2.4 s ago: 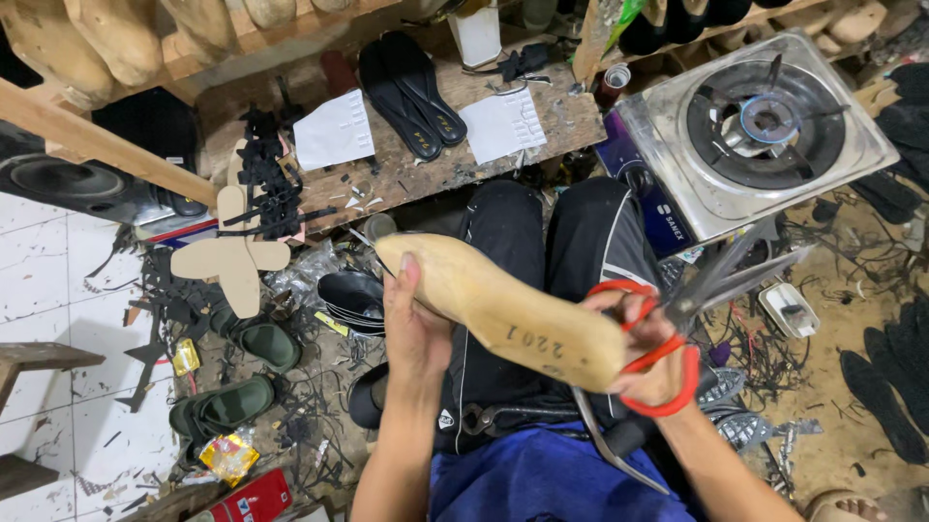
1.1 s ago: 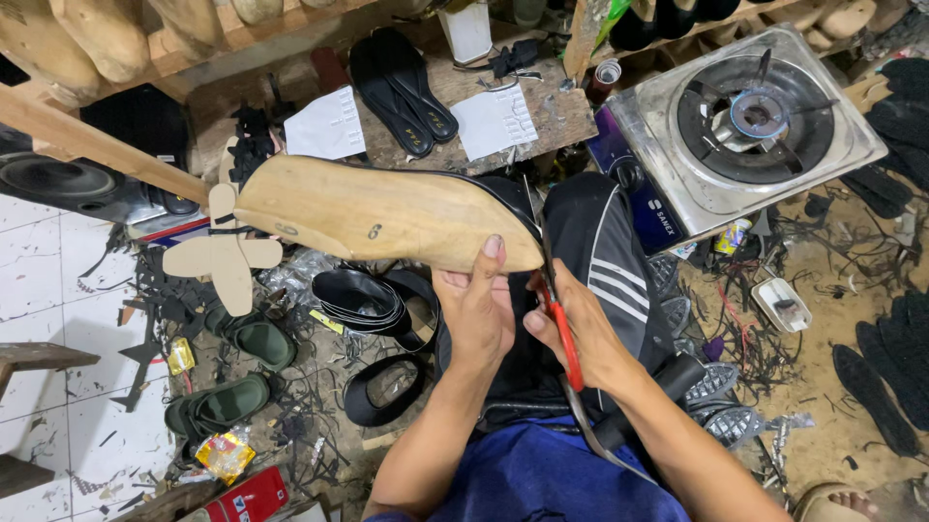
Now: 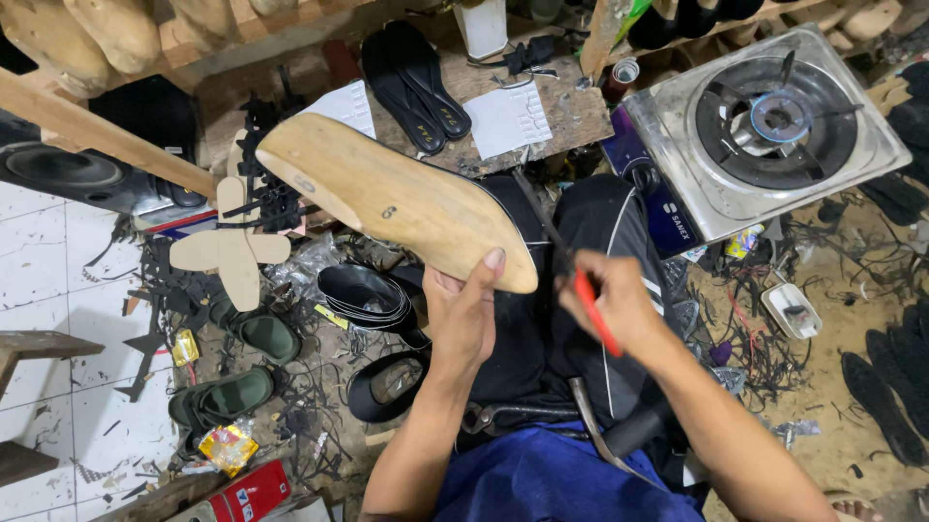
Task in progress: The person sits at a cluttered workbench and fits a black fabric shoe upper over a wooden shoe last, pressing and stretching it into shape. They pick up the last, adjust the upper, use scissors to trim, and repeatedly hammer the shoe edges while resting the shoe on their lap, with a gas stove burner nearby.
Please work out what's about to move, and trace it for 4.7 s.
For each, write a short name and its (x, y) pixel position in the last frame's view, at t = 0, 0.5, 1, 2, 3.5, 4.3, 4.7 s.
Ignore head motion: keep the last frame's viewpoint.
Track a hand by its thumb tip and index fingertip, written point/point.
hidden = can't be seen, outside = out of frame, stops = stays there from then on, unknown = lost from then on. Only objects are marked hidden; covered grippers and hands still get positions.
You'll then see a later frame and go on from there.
wooden shoe last: (396, 200) (401, 241) (449, 240) (533, 254) (547, 265) (557, 310) (557, 310)
red-handled scissors: (569, 264) (553, 116) (521, 194) stops
black fabric shoe upper: (412, 307) (412, 307) (412, 307) (412, 307) (412, 307) (412, 307) (393, 327)
left hand: (493, 256)/(465, 218) (456, 254)/(436, 237) (495, 245)/(489, 229) (476, 304)/(450, 279) (463, 289)/(445, 272) (415, 358)/(405, 352) (401, 341)/(399, 341)
right hand: (561, 284)/(587, 288) (556, 122)/(558, 92) (536, 233)/(537, 243) (621, 245)/(619, 249) (585, 262)/(593, 263) (557, 319)/(563, 324) (542, 325)/(548, 329)

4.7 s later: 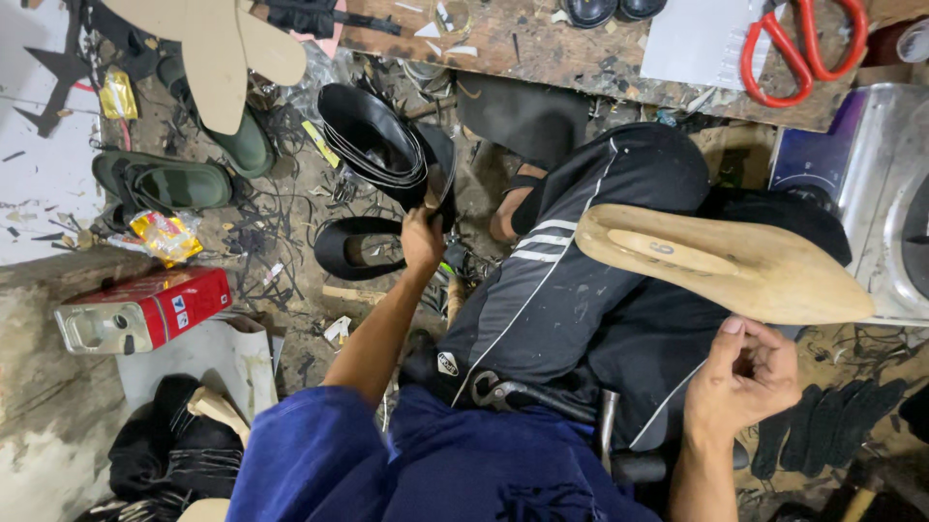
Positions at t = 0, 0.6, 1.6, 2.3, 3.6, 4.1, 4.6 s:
black fabric shoe upper: (434, 174) (429, 238) (439, 287) (487, 389) outside outside (716, 462)
left hand: (442, 205)/(437, 202) (321, 274)/(345, 272) (328, 338)/(334, 339) (386, 383)/(394, 400) outside (873, 489)/(899, 472) (650, 511)/(689, 493)
right hand: (733, 319)/(735, 328) (704, 355)/(704, 359) (718, 405)/(718, 405) (705, 498)/(661, 457) (676, 445)/(679, 428) outside/(821, 491) outside/(806, 498)

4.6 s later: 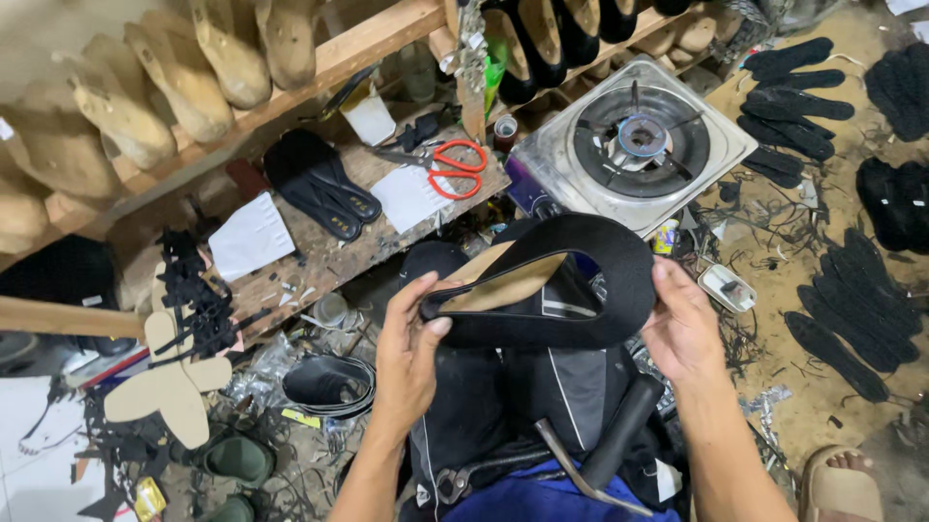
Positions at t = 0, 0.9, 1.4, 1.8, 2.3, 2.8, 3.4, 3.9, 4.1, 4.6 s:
wooden shoe last: (501, 278) (501, 278) (501, 278) (478, 290) (483, 291) (487, 303) (486, 302) (493, 300) (509, 310) (535, 287)
black fabric shoe upper: (540, 283) (544, 303) (492, 284) (477, 277) (482, 273) (487, 285) (487, 284) (488, 284) (499, 295) (498, 280)
left hand: (449, 321)/(438, 277) (484, 347)/(461, 313) (369, 328)/(363, 302) (381, 329)/(376, 308) (387, 327)/(381, 306) (389, 338)/(387, 316) (389, 338)/(387, 313) (398, 335)/(392, 306) (408, 355)/(397, 320) (430, 336)/(413, 298)
right hand: (664, 266)/(642, 257) (633, 271)/(608, 266) (631, 256)/(608, 245) (562, 239)/(569, 245) (566, 234)/(573, 239) (577, 256)/(579, 253) (576, 253)/(585, 257) (585, 252)/(588, 257) (608, 256)/(606, 259) (599, 242)/(599, 244)

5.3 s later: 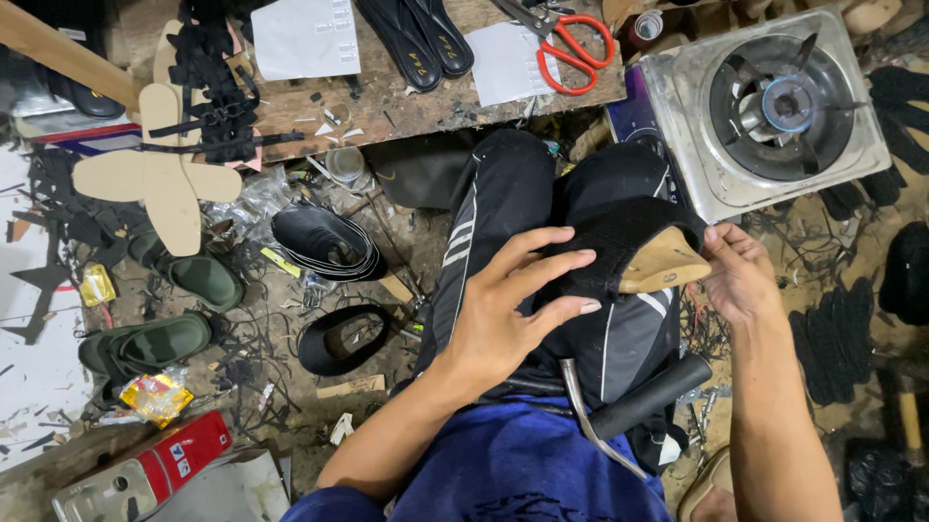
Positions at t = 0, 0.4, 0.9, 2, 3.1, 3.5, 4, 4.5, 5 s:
wooden shoe last: (653, 262) (630, 259) (599, 250) (614, 194) (676, 221) (718, 289) (711, 285) (684, 226) (698, 236)
black fabric shoe upper: (624, 249) (612, 247) (603, 242) (607, 190) (666, 208) (704, 262) (703, 258) (673, 186) (681, 200)
metal lasting pliers: (515, 386) (515, 386) (515, 386) (527, 405) outside (742, 326) (730, 284) (671, 187) (698, 215)
left hand: (590, 310)/(584, 256) (559, 304)/(556, 253) (492, 265)/(495, 224) (614, 149)/(604, 80) (667, 186)/(670, 117) (701, 274)/(742, 231) (702, 273)/(760, 229) (667, 185)/(716, 129) (673, 204)/(727, 149)
right hand: (708, 226)/(707, 230) (707, 234)/(711, 238) (718, 244)/(712, 244) (556, 424)/(557, 411) outside (763, 386)/(744, 354) (756, 333)/(771, 290) (682, 240)/(709, 224) (713, 270)/(734, 248)

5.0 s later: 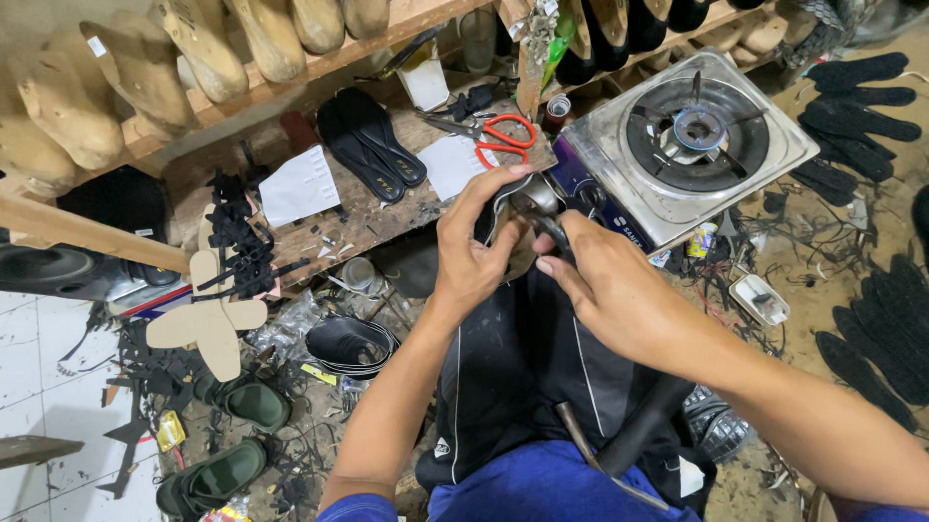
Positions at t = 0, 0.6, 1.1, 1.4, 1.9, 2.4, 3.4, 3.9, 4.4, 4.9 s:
wooden shoe last: (517, 239) (517, 235) (527, 248) (525, 246) (539, 253) (519, 236) (544, 284) (545, 320) (541, 316) (526, 319)
black fabric shoe upper: (511, 218) (508, 217) (523, 234) (519, 227) (537, 241) (517, 218) (547, 280) (545, 320) (541, 312) (528, 313)
metal lasting pliers: (549, 226) (557, 224) (574, 252) (563, 244) (589, 263) (542, 214) (638, 320) (564, 243) (578, 226) (597, 457)
left hand: (514, 223)/(518, 172) (511, 223)/(511, 171) (532, 241)/(535, 193) (526, 234)/(529, 185) (546, 248)/(552, 205) (518, 217)/(516, 167) (521, 233)/(507, 171) (544, 279)/(541, 247) (541, 275)/(536, 241) (519, 283)/(506, 250)
right hand: (546, 263)/(558, 242) (552, 267)/(557, 248) (568, 281)/(593, 261) (557, 280)/(568, 259) (585, 298)/(609, 278) (536, 255)/(557, 245) (602, 341)/(601, 332) (578, 284)/(581, 273) (578, 264)/(584, 266) (609, 364)/(599, 351)

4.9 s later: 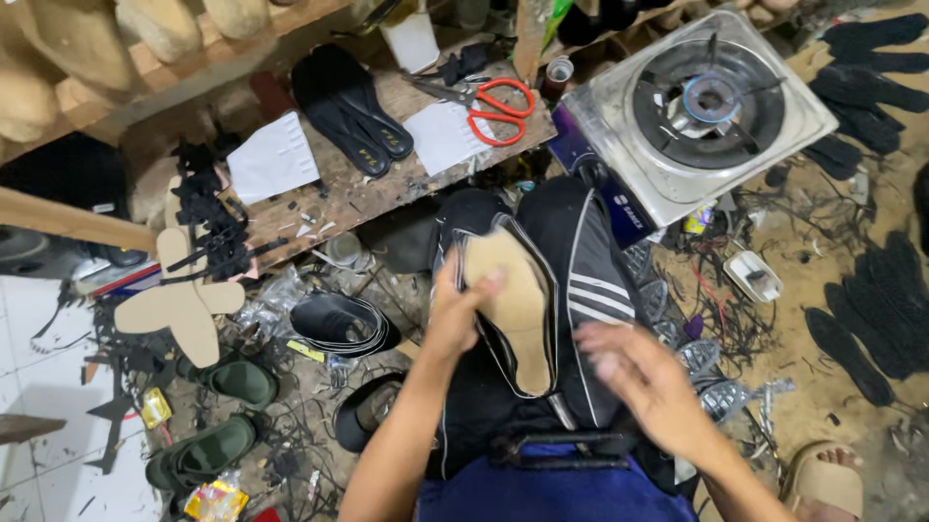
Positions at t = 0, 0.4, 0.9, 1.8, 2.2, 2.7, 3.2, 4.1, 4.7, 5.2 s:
wooden shoe last: (511, 307) (597, 282) (509, 239) (555, 421) (558, 438) (560, 440) (555, 441) (534, 222) (555, 242) (532, 254)
black fabric shoe upper: (514, 302) (549, 278) (515, 254) (548, 391) (554, 403) (557, 407) (555, 411) (537, 222) (547, 237) (528, 245)
metal lasting pliers: (555, 451) (555, 451) (555, 451) (555, 451) (555, 451) (555, 451) (555, 451) (559, 480) (569, 372) (590, 311)
left hand: (503, 270)/(491, 232) (464, 250)/(470, 203) (469, 221)/(493, 203) (522, 404)/(507, 341) (496, 365)/(492, 378) (499, 359)/(492, 373) (508, 366)/(527, 357) (561, 263)/(536, 254) (555, 250)/(551, 198) (539, 238)/(544, 202)
right hand: (598, 360)/(589, 345) (615, 375)/(617, 307) (613, 362)/(602, 317) (600, 344)/(593, 332) (608, 364)/(620, 366) (614, 358)/(618, 360) (595, 361)/(601, 355) (533, 459)/(533, 424) (580, 319)/(563, 352) (572, 291)/(568, 278)

